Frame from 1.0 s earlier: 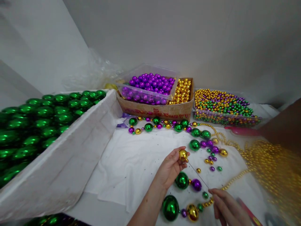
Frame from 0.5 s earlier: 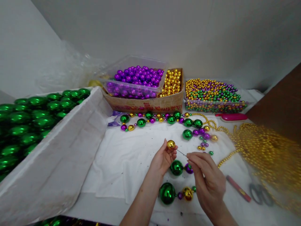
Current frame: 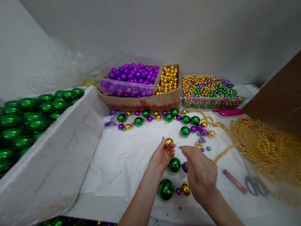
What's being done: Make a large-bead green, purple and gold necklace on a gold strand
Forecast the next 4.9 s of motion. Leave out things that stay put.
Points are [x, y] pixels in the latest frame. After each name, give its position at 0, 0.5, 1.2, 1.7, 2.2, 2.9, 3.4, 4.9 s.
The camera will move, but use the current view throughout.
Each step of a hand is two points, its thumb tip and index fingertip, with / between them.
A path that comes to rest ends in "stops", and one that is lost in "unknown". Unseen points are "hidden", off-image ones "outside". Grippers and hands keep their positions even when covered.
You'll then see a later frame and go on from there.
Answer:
long beading needle: [178, 148] [176, 146] [183, 133] [212, 121] [220, 142] [223, 144] [218, 147] [200, 141]
unfinished large-bead necklace on gold strand: [172, 182] [172, 182] [172, 182] [172, 177] [168, 176] [166, 175] stops
large gold bead: [169, 143] [168, 143] [199, 151] [194, 165] stops
left hand: [164, 138]/[171, 142] [164, 138]/[171, 142] [186, 132]/[193, 132] [190, 171]/[191, 153] [173, 167]/[175, 156] [192, 145]/[196, 146] [201, 150]/[204, 150] [201, 143]/[203, 144]
right hand: [188, 156]/[179, 150] [186, 156]/[176, 150] [197, 145]/[193, 137] [221, 141]/[215, 141] [228, 159]/[223, 158] [227, 165]/[222, 159] [223, 166]/[219, 165] [204, 157]/[203, 146]

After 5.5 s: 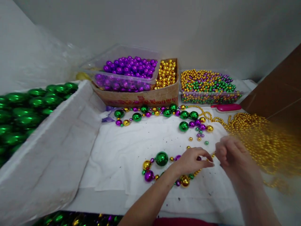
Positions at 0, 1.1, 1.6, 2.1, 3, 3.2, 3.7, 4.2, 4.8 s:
long beading needle: hidden hidden outside outside [243, 172] [249, 153] [259, 116] [247, 128] [236, 138]
unfinished large-bead necklace on gold strand: [162, 169] [157, 166] [157, 160] [159, 160] [165, 168] [163, 169] [160, 169] [160, 170] [157, 167]
large gold bead: [192, 159] [192, 159] [192, 159] [192, 159] [192, 159] [176, 156] [176, 160] stops
small purple bead: hidden hidden hidden hidden [186, 156] [178, 151] [172, 160] stops
left hand: [213, 165]/[214, 162] [193, 159]/[189, 163] [188, 158]/[187, 162] [243, 159]/[245, 151] [174, 135]/[172, 138] [168, 133]/[165, 136] [179, 149]/[176, 150] [181, 152]/[178, 155] [155, 139]/[149, 143]

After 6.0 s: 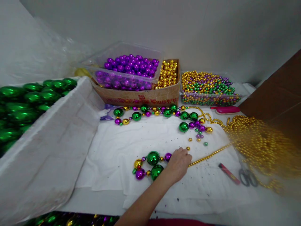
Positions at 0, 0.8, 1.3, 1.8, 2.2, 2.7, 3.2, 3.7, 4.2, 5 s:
long beading needle: hidden hidden [214, 137] [193, 152] [189, 155] [192, 145] [184, 144] [180, 141] [170, 134] [180, 128]
large green bead: [183, 127] [183, 127] [184, 125] [166, 133] [166, 136] [171, 138] [171, 139] [173, 139] [173, 138] [172, 144]
left hand: [190, 160]/[189, 163] [173, 158]/[178, 153] [191, 125]/[185, 125] [163, 129]/[167, 131] [163, 133]/[166, 134] [169, 136]/[170, 136] [169, 135]/[170, 136] [171, 135]/[171, 136] [168, 132]/[171, 133] [176, 130]/[177, 128]

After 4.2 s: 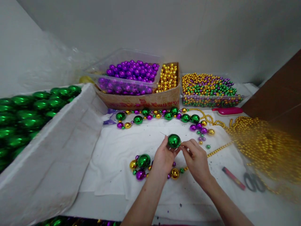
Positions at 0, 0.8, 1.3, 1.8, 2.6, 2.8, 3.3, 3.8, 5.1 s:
long beading needle: [170, 138] [180, 132] [173, 132] [216, 130] [197, 149] [190, 155] [190, 156] [177, 133] hidden
large gold bead: [166, 162] [166, 162] [166, 162] [166, 162] [166, 162] [166, 162] hidden hidden [163, 149]
small purple bead: [174, 164] [174, 164] [174, 164] [174, 164] [174, 164] [174, 164] [174, 164] [174, 164] [162, 144]
large green bead: [174, 142] [173, 148] [173, 151] [199, 151] [199, 151] [199, 151] [199, 151] hidden [158, 137]
small gold bead: [192, 142] [192, 142] [192, 142] [193, 142] [180, 139] [173, 140] [173, 141] [186, 144] hidden
left hand: [169, 136]/[172, 137] [176, 133]/[177, 131] [175, 131]/[174, 131] [193, 146]/[195, 145] [180, 139]/[182, 136] [172, 140]/[173, 137] [173, 140]/[175, 138] [187, 144]/[187, 145] [166, 129]/[163, 131]
right hand: [182, 148]/[179, 148] [177, 148]/[175, 143] [177, 144]/[175, 145] [225, 147]/[221, 147] [213, 165]/[209, 164] [206, 172]/[202, 173] [207, 172]/[203, 173] [190, 154]/[186, 149] unknown

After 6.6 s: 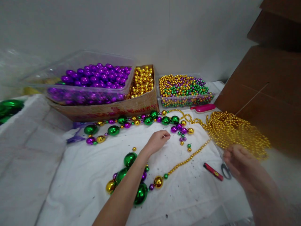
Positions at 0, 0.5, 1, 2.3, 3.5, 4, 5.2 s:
long beading needle: [217, 142] [209, 138] [190, 137] [178, 157] [204, 133] [195, 147] [195, 146]
large purple bead: [174, 129] [173, 130] [169, 130] [174, 152] [183, 157] stops
left hand: [168, 137]/[170, 138] [172, 132]/[175, 129] [172, 130]/[172, 128] [171, 152]/[176, 146] [173, 140]/[175, 137] [182, 145]/[186, 143] [182, 135]/[181, 133]
right hand: [231, 149]/[229, 152] [223, 154]/[218, 151] [206, 156]/[202, 155] [185, 166]/[183, 165] [206, 150]/[205, 153] [210, 166]/[205, 165] [209, 163]/[205, 162]

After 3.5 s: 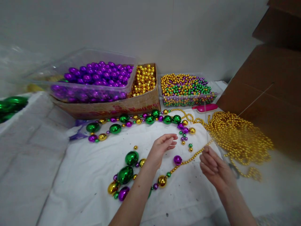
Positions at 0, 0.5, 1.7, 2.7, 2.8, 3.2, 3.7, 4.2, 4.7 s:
long beading needle: [207, 133] [197, 147] [197, 146] [186, 153] [186, 153] [187, 153] [188, 153] [206, 144] [185, 149]
small green bead: [181, 132] [181, 132] [181, 132] [170, 136] [170, 136] [170, 136] [178, 139] [212, 159] [195, 163]
large gold bead: [192, 131] [192, 131] [192, 131] [192, 131] [192, 131] [192, 131] [192, 131] [179, 133] [164, 137]
left hand: [175, 139]/[177, 137] [184, 145]/[188, 142] [183, 134]/[183, 132] [169, 134]/[173, 136] [170, 134]/[174, 136] [169, 133]/[174, 135] [178, 136]/[180, 138] [196, 132]/[201, 130] [163, 133]/[164, 132]
right hand: [209, 150]/[207, 153] [212, 166]/[206, 165] [211, 163]/[207, 162] [204, 169]/[198, 170] [203, 168]/[198, 169] [203, 169]/[198, 169] [199, 165]/[196, 167] [217, 164]/[214, 168] [199, 167]/[198, 172]

